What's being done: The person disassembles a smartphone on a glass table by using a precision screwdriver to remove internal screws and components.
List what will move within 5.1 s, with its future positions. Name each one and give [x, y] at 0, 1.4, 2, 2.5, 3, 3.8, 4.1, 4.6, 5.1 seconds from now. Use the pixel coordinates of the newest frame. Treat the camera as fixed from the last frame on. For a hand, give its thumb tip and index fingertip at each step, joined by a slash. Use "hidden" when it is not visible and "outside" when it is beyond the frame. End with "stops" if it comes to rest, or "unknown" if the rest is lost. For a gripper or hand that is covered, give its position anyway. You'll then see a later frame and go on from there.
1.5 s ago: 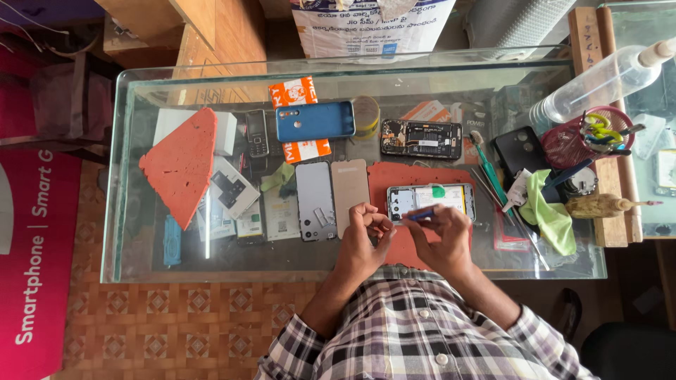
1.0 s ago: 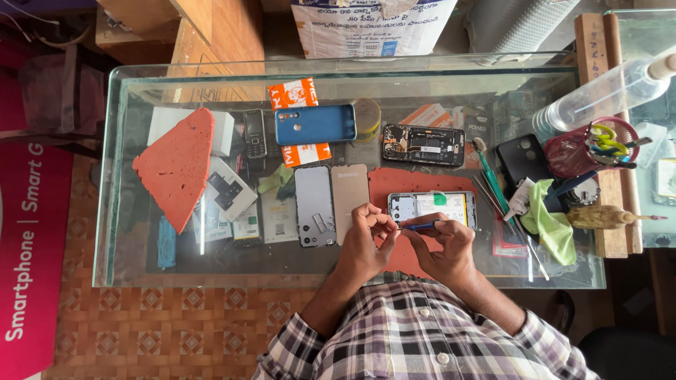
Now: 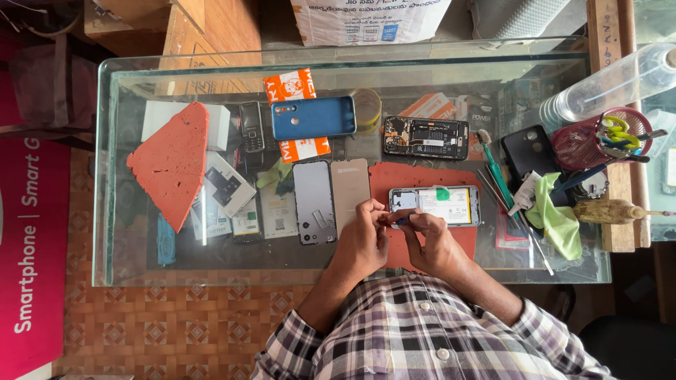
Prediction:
blue precision screwdriver: [402, 222] [401, 221] [399, 223] [398, 222] [407, 215] [502, 206] [439, 240] [436, 238] [433, 239]
left hand: [383, 228]/[377, 206] [395, 225]/[383, 186] [395, 225]/[383, 186] [395, 222]/[383, 183] [400, 226]/[384, 184] [346, 198]/[340, 186] [322, 204]/[319, 203] [333, 211]/[327, 215] [341, 208]/[338, 209]
right hand: [404, 226]/[411, 216] [402, 227]/[400, 222] [399, 230]/[399, 223] [397, 227]/[393, 224] [397, 223]/[411, 214] [482, 210]/[523, 190] [431, 249]/[443, 215] [430, 247]/[440, 216] [431, 249]/[432, 223]

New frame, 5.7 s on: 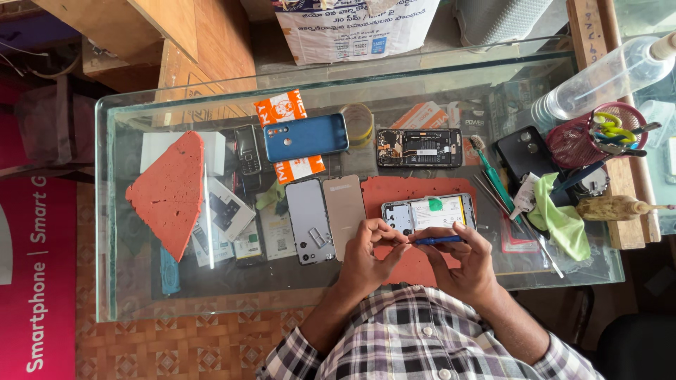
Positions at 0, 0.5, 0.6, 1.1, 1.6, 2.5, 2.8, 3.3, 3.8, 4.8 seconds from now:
blue precision screwdriver: [437, 241] [426, 244] [416, 244] [414, 224] [414, 222] [399, 202] [399, 201] [395, 199] stops
left hand: [407, 245]/[389, 228] [405, 245]/[388, 230] [404, 244]/[388, 230] [394, 226]/[369, 214] [395, 228]/[372, 218] [382, 222]/[376, 199] [384, 222]/[377, 199] [398, 228]/[377, 198] [410, 252]/[382, 197] [407, 245]/[374, 191]
right hand: [425, 249]/[454, 226] [419, 252]/[432, 227] [416, 253]/[420, 233] [408, 232]/[422, 210] [407, 231]/[423, 201] [405, 208]/[404, 183] [405, 207]/[405, 181] [401, 208]/[391, 186] [395, 210]/[404, 187] [395, 207]/[404, 189]

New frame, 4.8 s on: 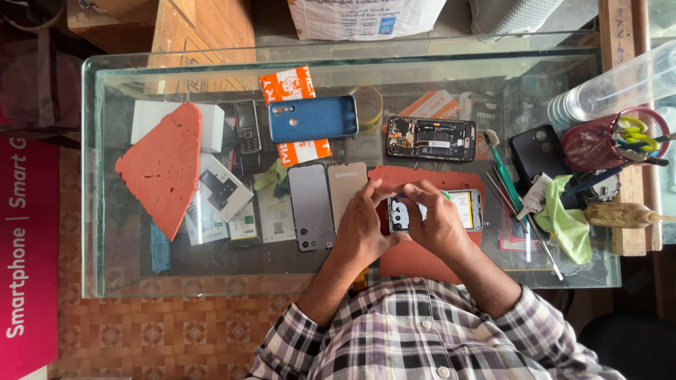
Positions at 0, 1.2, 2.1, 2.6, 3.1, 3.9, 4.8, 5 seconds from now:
blue precision screwdriver: [400, 196] [403, 196] [404, 196] [500, 184] [496, 224] [477, 228] [502, 242] [488, 245]
left hand: [409, 240]/[380, 183] [410, 239]/[384, 186] [413, 243]/[381, 181] [313, 211]/[310, 205] [327, 221]/[324, 220] [328, 218]/[323, 219] [439, 245]/[417, 236] [440, 247]/[416, 236]
right hand: [400, 202]/[414, 185] [399, 202]/[415, 186] [404, 202]/[418, 187] [488, 191]/[515, 160] [483, 229]/[491, 223] [468, 234]/[474, 216] [488, 247]/[550, 237] [475, 250]/[522, 252]

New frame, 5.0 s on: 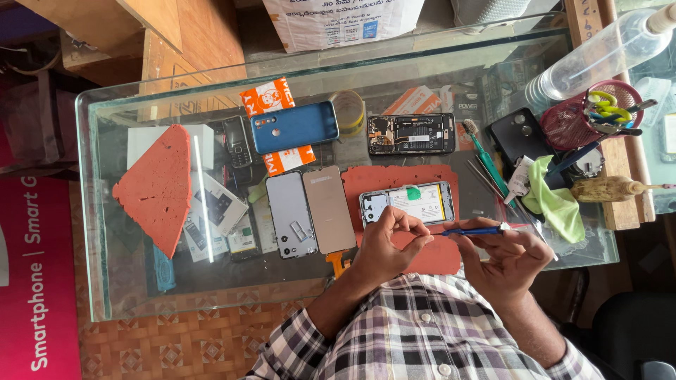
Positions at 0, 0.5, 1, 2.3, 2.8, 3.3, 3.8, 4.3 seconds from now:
blue precision screwdriver: [473, 231] [460, 230] [466, 191] [476, 191] [475, 191] [490, 191] [493, 192] [490, 211]
left hand: [429, 237]/[404, 229] [429, 235]/[406, 225] [433, 210]/[438, 177] [431, 199]/[441, 188] [438, 201]/[441, 196] [443, 199]/[436, 200] [443, 199]/[434, 194] [446, 212]/[422, 187]
right hand: [463, 237]/[506, 234] [453, 238]/[488, 232] [464, 198]/[486, 185] [468, 200]/[496, 190] [469, 200]/[498, 189] [482, 200]/[512, 189] [479, 201]/[519, 177] [477, 214]/[526, 209]

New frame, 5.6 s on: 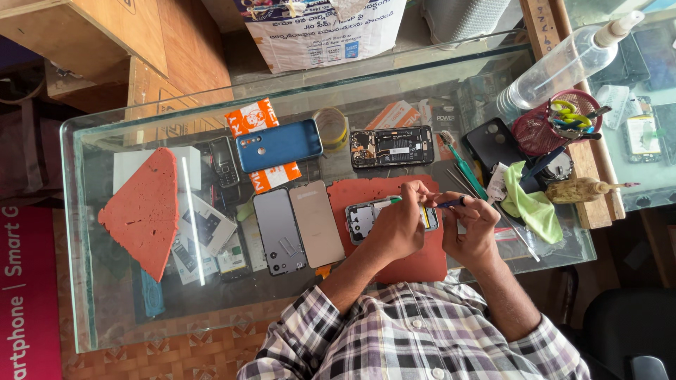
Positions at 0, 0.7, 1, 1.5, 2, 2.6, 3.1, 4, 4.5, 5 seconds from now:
blue precision screwdriver: [449, 204] [445, 205] [444, 206] [439, 205] [439, 205] [441, 205] [440, 203] [429, 208] [434, 203] [435, 204]
left hand: [417, 219]/[421, 193] [412, 222]/[415, 195] [413, 223]/[413, 192] [430, 233]/[415, 191] [431, 235]/[418, 191] [426, 230]/[418, 207] [432, 233]/[419, 204] [280, 241]/[275, 239] [303, 243]/[300, 239] [300, 239]/[293, 243]
right hand: [446, 210]/[467, 199] [442, 212]/[461, 201] [442, 210]/[463, 202] [426, 205]/[457, 199] [435, 210]/[458, 201] [428, 207]/[456, 198] [438, 209]/[459, 199] [423, 210]/[448, 204] [430, 205]/[447, 197] [431, 206]/[449, 197]

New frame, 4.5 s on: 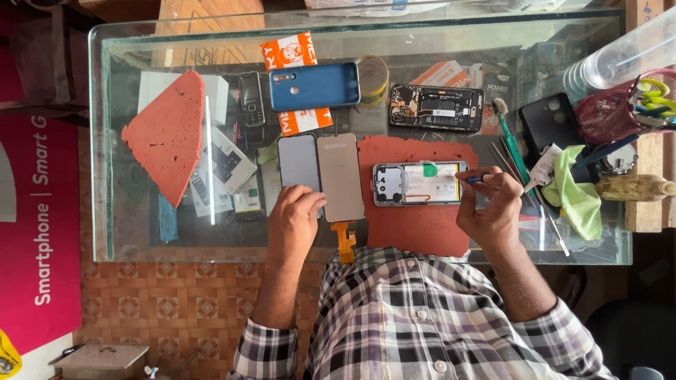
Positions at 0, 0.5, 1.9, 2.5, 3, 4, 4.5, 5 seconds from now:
blue precision screwdriver: [472, 179] [473, 180] [474, 175] [526, 151] [528, 136] [503, 123] [479, 142] [455, 179]
left hand: [322, 201]/[320, 196] [319, 196]/[311, 199] [405, 153]/[397, 151] [400, 164]/[391, 161] [399, 165]/[391, 162] [418, 171]/[416, 158] [437, 174]/[436, 163] [439, 185]/[440, 183]
right hand: [466, 180]/[490, 174] [467, 182]/[492, 175] [469, 178]/[496, 167] [518, 151]/[523, 158] [517, 133]/[526, 141] [500, 130]/[512, 135] [473, 147]/[477, 145] [444, 181]/[453, 186]

